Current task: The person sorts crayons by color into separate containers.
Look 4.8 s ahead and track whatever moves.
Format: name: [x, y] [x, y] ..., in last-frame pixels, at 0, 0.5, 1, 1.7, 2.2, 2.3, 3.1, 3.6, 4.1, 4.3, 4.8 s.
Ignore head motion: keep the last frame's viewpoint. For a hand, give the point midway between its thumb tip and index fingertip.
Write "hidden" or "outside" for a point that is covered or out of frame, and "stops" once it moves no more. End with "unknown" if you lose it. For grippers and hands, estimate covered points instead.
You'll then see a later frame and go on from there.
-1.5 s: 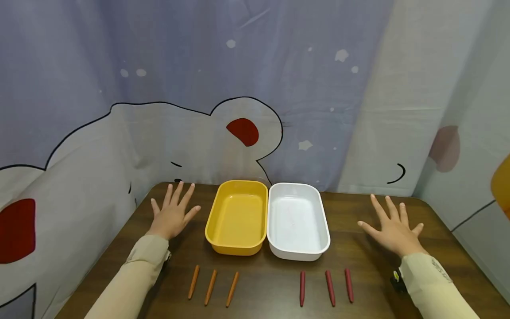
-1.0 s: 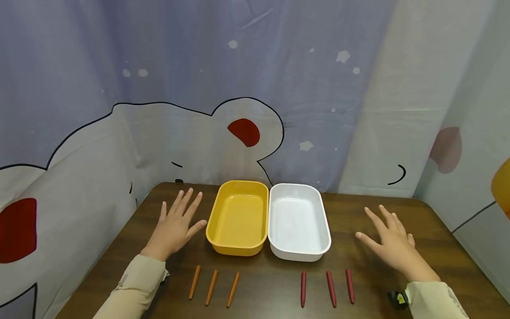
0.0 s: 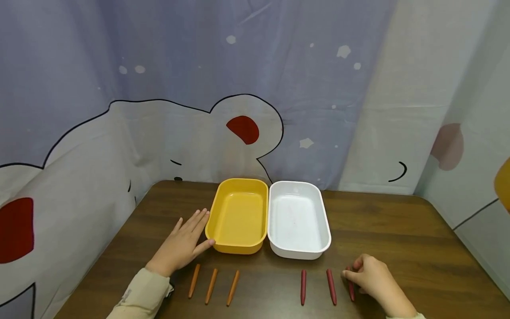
dark red crayon: [351, 284] [351, 283] [351, 277] [341, 260] [321, 238] [316, 233] [284, 225] [275, 229] stops
right hand: [344, 270] [343, 270] [342, 263] [333, 240] [315, 222] [310, 220] [280, 216] [282, 214] [292, 213] [298, 216] [318, 233]

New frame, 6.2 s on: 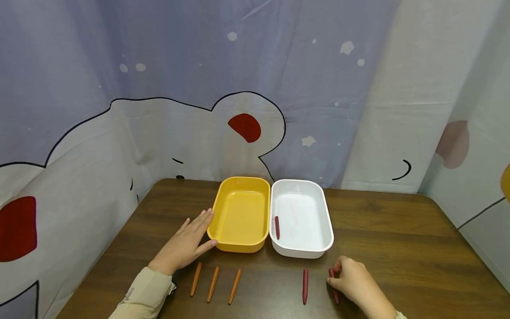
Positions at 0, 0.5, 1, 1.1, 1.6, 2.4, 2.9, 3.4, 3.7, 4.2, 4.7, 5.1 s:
dark red crayon: [334, 286] [334, 278] [329, 275] [328, 273] [320, 258] [295, 226] [287, 228] stops
right hand: [327, 275] [328, 275] [321, 270] [319, 268] [309, 243] [290, 217] [288, 218] [292, 218] [295, 222] [299, 241] [302, 266] [304, 274]

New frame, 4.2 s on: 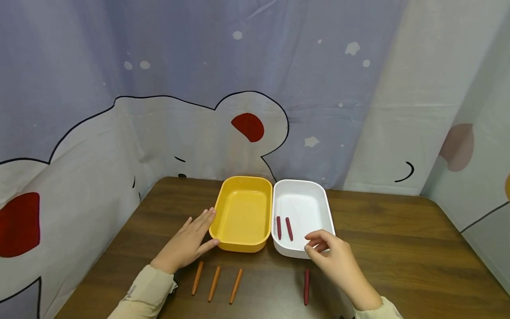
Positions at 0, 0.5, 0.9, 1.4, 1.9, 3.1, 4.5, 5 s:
dark red crayon: [307, 287] [307, 287] [306, 288] [307, 287] [307, 279] [300, 253] [299, 229] [299, 229]
right hand: [302, 241] [304, 267] [305, 275] [305, 278] [305, 278] [292, 239] [299, 216] [299, 215]

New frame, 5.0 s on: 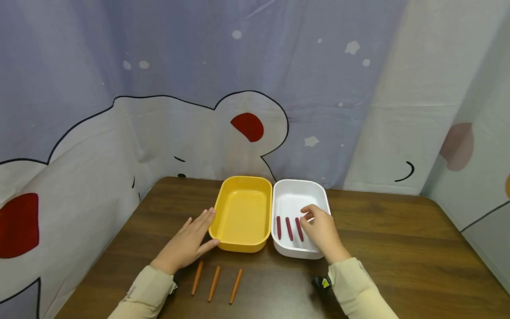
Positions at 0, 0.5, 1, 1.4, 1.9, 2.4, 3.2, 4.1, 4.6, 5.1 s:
orange crayon: [197, 278] [197, 278] [197, 278] [197, 278] [197, 278] [197, 278] [197, 278] [195, 278] [196, 264] [198, 247]
right hand: [299, 215] [306, 217] [314, 226] [315, 230] [315, 228] [316, 229] [319, 226] unknown

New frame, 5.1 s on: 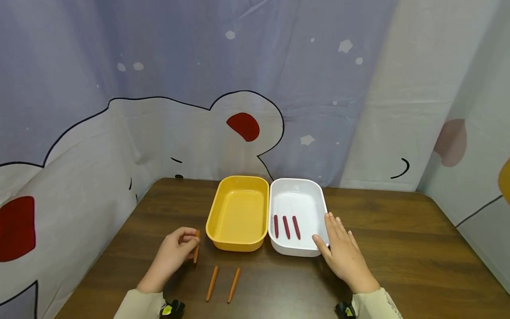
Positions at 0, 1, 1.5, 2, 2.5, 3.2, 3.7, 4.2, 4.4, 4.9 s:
orange crayon: [196, 247] [231, 221] [249, 222] [257, 226] stops
left hand: [198, 234] [231, 210] [248, 212] [253, 211] [245, 210] [223, 243] [216, 263] [214, 270] [214, 269] [220, 263]

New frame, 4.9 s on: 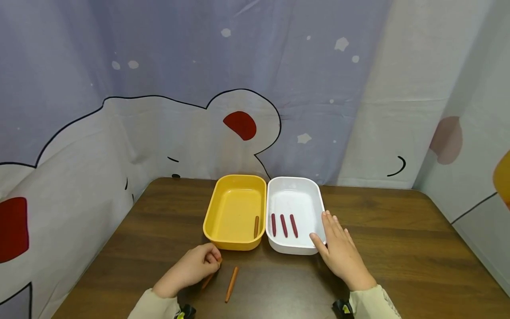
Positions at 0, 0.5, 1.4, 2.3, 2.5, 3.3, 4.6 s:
orange crayon: [211, 276] [219, 270] [234, 232] [239, 226] [251, 228] stops
left hand: [218, 263] [226, 254] [236, 216] [241, 214] [239, 214] [237, 220] [238, 266]

